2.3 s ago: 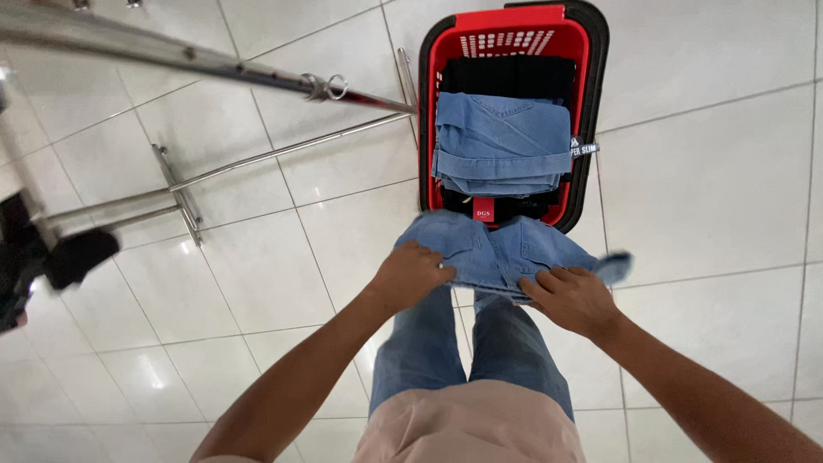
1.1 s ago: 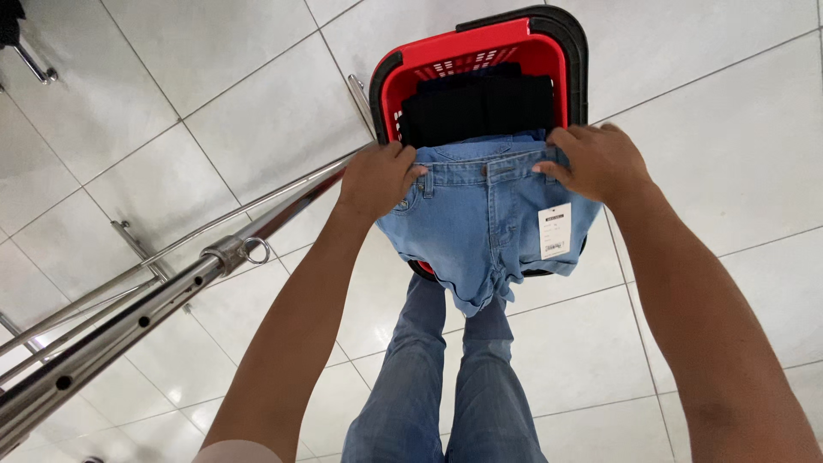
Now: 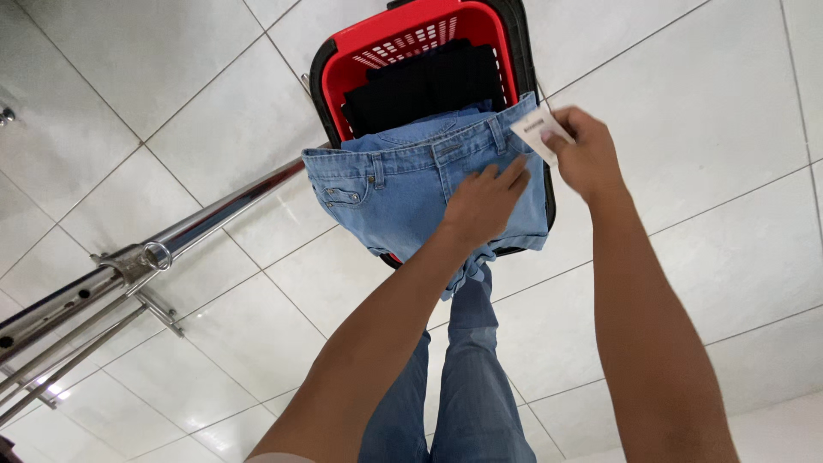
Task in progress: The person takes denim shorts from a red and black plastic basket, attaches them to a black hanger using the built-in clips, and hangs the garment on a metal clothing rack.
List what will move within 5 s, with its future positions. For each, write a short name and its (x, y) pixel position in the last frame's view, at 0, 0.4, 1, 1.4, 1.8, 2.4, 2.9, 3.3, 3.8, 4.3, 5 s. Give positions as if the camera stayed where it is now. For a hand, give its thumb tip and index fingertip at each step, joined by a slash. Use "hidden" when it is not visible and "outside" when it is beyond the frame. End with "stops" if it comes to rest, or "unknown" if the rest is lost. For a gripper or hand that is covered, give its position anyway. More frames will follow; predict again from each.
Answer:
light blue denim shorts: (431, 193) (425, 191) (426, 195) (427, 192) (440, 204) (443, 228) (441, 316) (447, 291) (404, 238) stops
left hand: (503, 200)/(528, 173) (508, 192)/(515, 177) (511, 192)/(523, 183) (482, 215)/(481, 184) (379, 183)/(339, 143) (370, 216)/(358, 195) (384, 382)/(381, 352) (373, 323)/(358, 289) (369, 372)/(361, 355) outside outside
right hand: (543, 138)/(542, 123) (529, 142)/(528, 126) (508, 143)/(514, 131) (500, 188)/(508, 180) (487, 146)/(474, 114) (498, 194)/(499, 173) (502, 324)/(472, 300) (493, 259)/(497, 242) (468, 295)/(462, 275) (343, 384)/(345, 370) outside

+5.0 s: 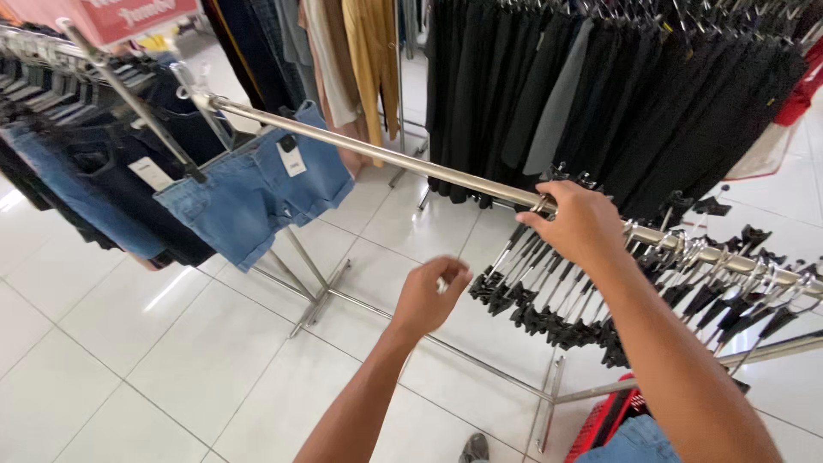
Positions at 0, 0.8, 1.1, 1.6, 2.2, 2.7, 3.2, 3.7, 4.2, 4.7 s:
black clip hanger: hidden (517, 226) (502, 218) (492, 214) (404, 265) (341, 317) (416, 367) outside outside outside
left hand: (470, 278)/(467, 271) (511, 243)/(512, 240) (490, 231)/(494, 233) (483, 224)/(493, 234) (390, 275)/(401, 288) (321, 323)/(316, 333) (401, 363)/(394, 382) outside outside outside
right hand: (523, 215)/(542, 186) (538, 220)/(550, 183) (536, 218)/(549, 179) (534, 212)/(548, 176) (520, 213)/(533, 172) (409, 313)/(420, 298) (490, 389)/(480, 380) outside outside outside

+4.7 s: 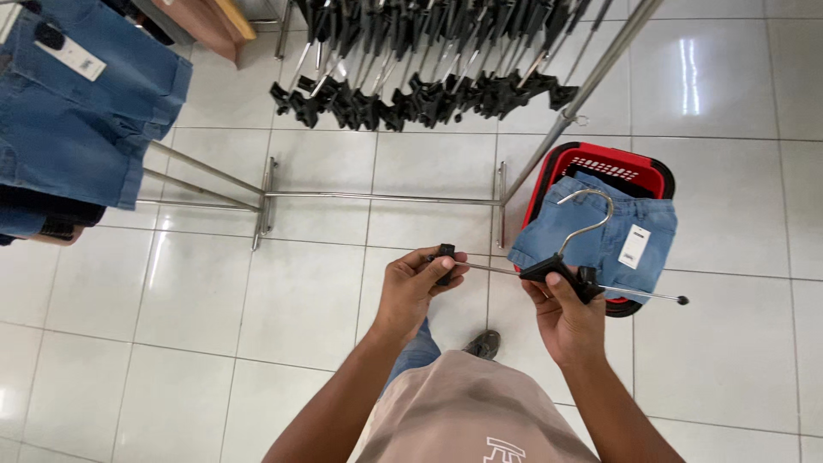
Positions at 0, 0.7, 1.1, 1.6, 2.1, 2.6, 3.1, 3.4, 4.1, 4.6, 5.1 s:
light blue denim shorts: (598, 235) (598, 235) (598, 235) (598, 235) (598, 235) (592, 249) (608, 249) (620, 242) (633, 251) (596, 300) (606, 338)
black clip hanger: (550, 270) (539, 292) (593, 294) (598, 294) (651, 245) (607, 201) (638, 213) (709, 226) outside (762, 282) (738, 320)
left hand: (454, 259)/(454, 250) (512, 285)/(510, 274) (574, 304)/(521, 281) (577, 307)/(577, 260) (594, 248)/(588, 231) (563, 210)/(564, 197) (582, 217)/(577, 203) (604, 222)/(603, 202) (698, 260)/(651, 214) (612, 317)/(582, 298) (548, 362)/(525, 362)
right hand: (551, 276)/(561, 275) (538, 294)/(544, 291) (590, 300)/(616, 284) (593, 307)/(604, 269) (638, 252)/(648, 233) (603, 209)/(600, 197) (637, 220)/(632, 207) (690, 233)/(694, 223) (775, 224)/(802, 212) (718, 313)/(744, 295) (693, 348)/(727, 332)

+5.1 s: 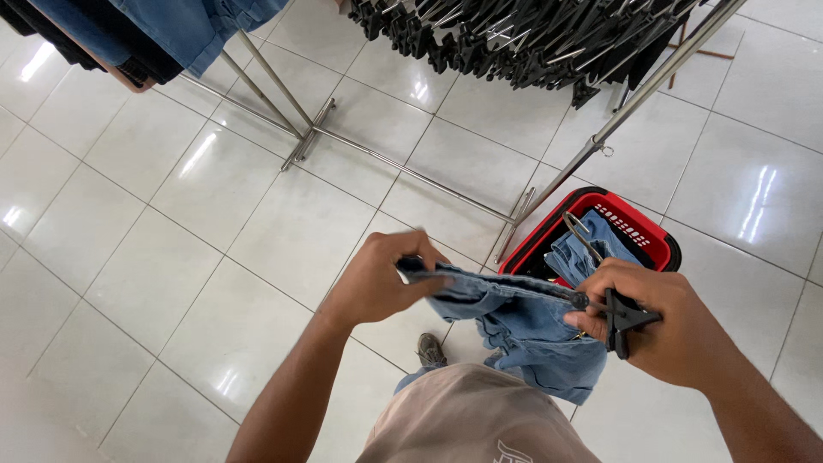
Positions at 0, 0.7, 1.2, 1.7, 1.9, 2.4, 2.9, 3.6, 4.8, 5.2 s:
light blue denim shorts: (521, 322) (498, 310) (509, 299) (558, 286) (580, 293) (624, 314) (622, 324) (616, 315) (390, 335) (388, 288)
black clip hanger: (615, 310) (595, 305) (606, 285) (654, 256) (670, 256) (679, 276) (682, 294) (659, 263) (362, 282) (336, 266)
left hand: (447, 279)/(428, 267) (464, 292)/(457, 278) (491, 290)/(493, 278) (544, 286)/(542, 283) (563, 291)/(556, 286) (622, 312)/(625, 291) (606, 298)/(609, 291) (614, 295)/(609, 264) (337, 332)/(336, 336) (316, 312)/(309, 331)
right hand: (571, 322)/(601, 316) (551, 316)/(577, 314) (564, 310)/(596, 294) (649, 272)/(617, 245) (673, 272)/(632, 243) (677, 291)/(639, 263) (674, 315)/(649, 279) (656, 295)/(619, 215) (413, 248)/(394, 257) (495, 224)/(477, 206)

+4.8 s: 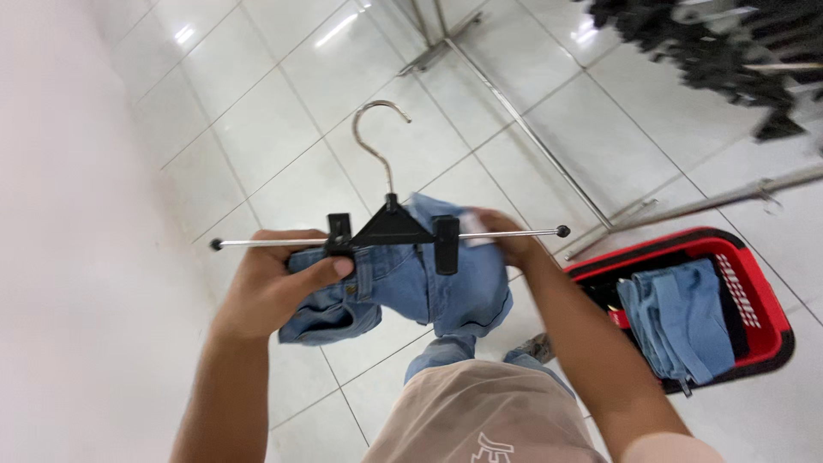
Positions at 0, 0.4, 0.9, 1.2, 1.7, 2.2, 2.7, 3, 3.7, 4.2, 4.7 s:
light blue denim shorts: (409, 280) (424, 240) (434, 272) (423, 287) (426, 267) (452, 236) (381, 244) (394, 250) (441, 272) (445, 296) (419, 311)
black clip hanger: (392, 226) (376, 201) (468, 236) (495, 242) (443, 215) (381, 189) (386, 189) (378, 197) (457, 235) (437, 236) (401, 253)
left hand: (349, 261)/(348, 264) (341, 234)/(328, 247) (417, 255)/(408, 260) (437, 255)/(430, 258) (388, 236)/(385, 242) (337, 222)/(345, 219) (342, 212)/(351, 213) (342, 224)/(341, 226) (402, 245)/(408, 243) (409, 260)/(409, 235) (405, 258)/(429, 254)
right hand: (476, 209)/(454, 208) (570, 225)/(562, 197) (672, 232)/(668, 216) (701, 236)/(697, 216) (533, 224)/(525, 221) (633, 264)/(619, 211) (460, 334)/(492, 228) (491, 276)/(497, 267) (477, 283)/(488, 262) (466, 275)/(472, 273) (442, 313)/(460, 279)

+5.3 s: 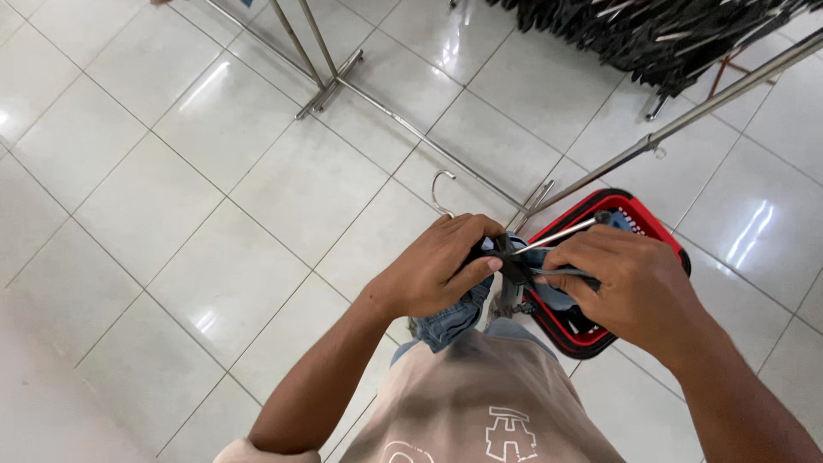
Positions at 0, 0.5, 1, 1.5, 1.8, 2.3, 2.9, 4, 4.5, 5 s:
light blue denim shorts: (482, 298) (588, 235) (617, 215) (614, 222) (602, 225) (605, 235) (577, 239) (592, 262) (602, 262) (581, 258)
black clip hanger: (486, 251) (526, 201) (569, 182) (562, 184) (558, 183) (572, 190) (559, 201) (591, 221) (594, 236) (582, 234)
left hand: (496, 256)/(504, 245) (556, 207)/(555, 182) (607, 198)/(597, 177) (599, 201)/(593, 177) (596, 200)/(589, 175) (615, 210)/(609, 180) (397, 179)/(474, 166) (522, 281)/(524, 253) (488, 294)/(474, 258) (459, 250)/(456, 236)
right hand: (549, 276)/(550, 272) (627, 224)/(628, 207) (616, 225)/(629, 199) (610, 218)/(657, 188) (602, 218)/(651, 183) (612, 224)/(677, 187) (634, 235)/(698, 205) (658, 233)/(652, 198) outside/(634, 206) outside/(605, 224)

